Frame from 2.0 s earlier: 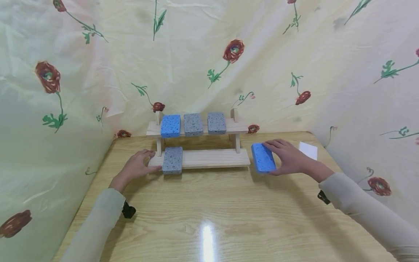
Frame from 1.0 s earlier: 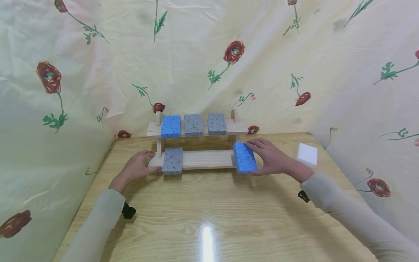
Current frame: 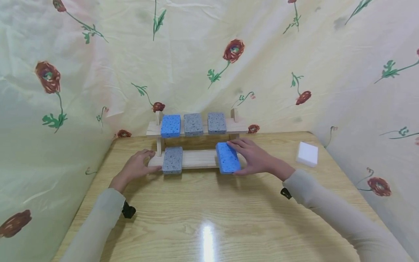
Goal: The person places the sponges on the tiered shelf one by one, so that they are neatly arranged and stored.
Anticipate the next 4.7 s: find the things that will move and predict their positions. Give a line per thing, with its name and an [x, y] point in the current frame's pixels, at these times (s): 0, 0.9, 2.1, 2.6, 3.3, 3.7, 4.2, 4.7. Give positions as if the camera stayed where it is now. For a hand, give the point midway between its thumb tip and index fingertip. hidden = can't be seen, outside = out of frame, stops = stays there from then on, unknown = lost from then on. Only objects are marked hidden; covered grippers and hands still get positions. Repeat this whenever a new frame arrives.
blue speckled sponge: [228, 158] [218, 159] [208, 162] [205, 161] [201, 159] [199, 159] stops
right hand: [237, 158] [227, 159] [217, 162] [213, 161] [209, 160] [207, 159] stops

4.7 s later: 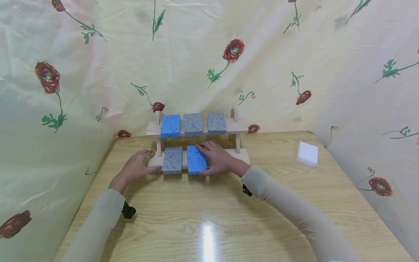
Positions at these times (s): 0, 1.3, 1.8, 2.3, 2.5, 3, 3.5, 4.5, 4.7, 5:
right hand: [204, 159] [203, 158] [202, 158] [203, 158] [202, 158] [203, 158] [205, 158] [218, 158] [222, 159] [228, 160]

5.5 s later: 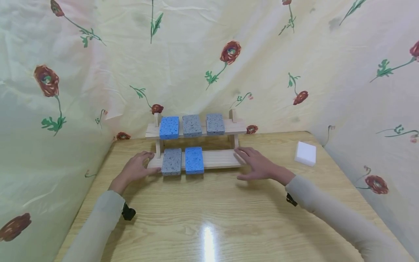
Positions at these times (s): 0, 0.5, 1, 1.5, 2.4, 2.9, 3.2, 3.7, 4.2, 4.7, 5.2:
white sponge: [305, 154] [305, 154] [305, 154] [305, 154] [305, 151] [305, 152] [305, 151] [305, 151] [303, 152] [300, 152] [296, 152]
right hand: [242, 163] [263, 161] [284, 154] [302, 152] [309, 152] [310, 152] [311, 152] [312, 153] [311, 153] [310, 154] [306, 153]

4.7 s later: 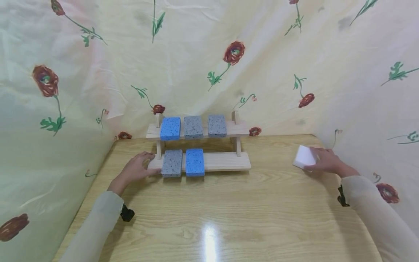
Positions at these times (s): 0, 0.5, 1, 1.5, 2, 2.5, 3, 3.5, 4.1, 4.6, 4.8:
white sponge: [304, 157] [301, 157] [296, 157] [291, 156] [285, 155] [278, 154] [266, 154] [253, 156] [237, 159] [229, 161] [228, 161]
right hand: [315, 158] [311, 157] [306, 158] [301, 156] [295, 155] [288, 155] [275, 155] [263, 157] [246, 159] [238, 161] [237, 160]

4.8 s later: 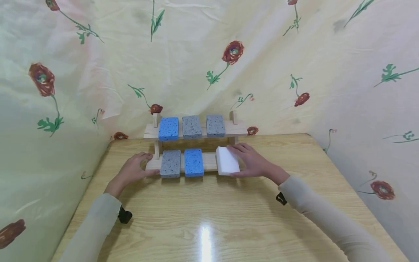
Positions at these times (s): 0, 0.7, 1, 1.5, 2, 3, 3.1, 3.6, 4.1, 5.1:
white sponge: [227, 161] [227, 160] [227, 161] [225, 161] [224, 162] [221, 161] stops
right hand: [236, 160] [236, 161] [235, 162] [234, 161] [232, 162] [228, 161] stops

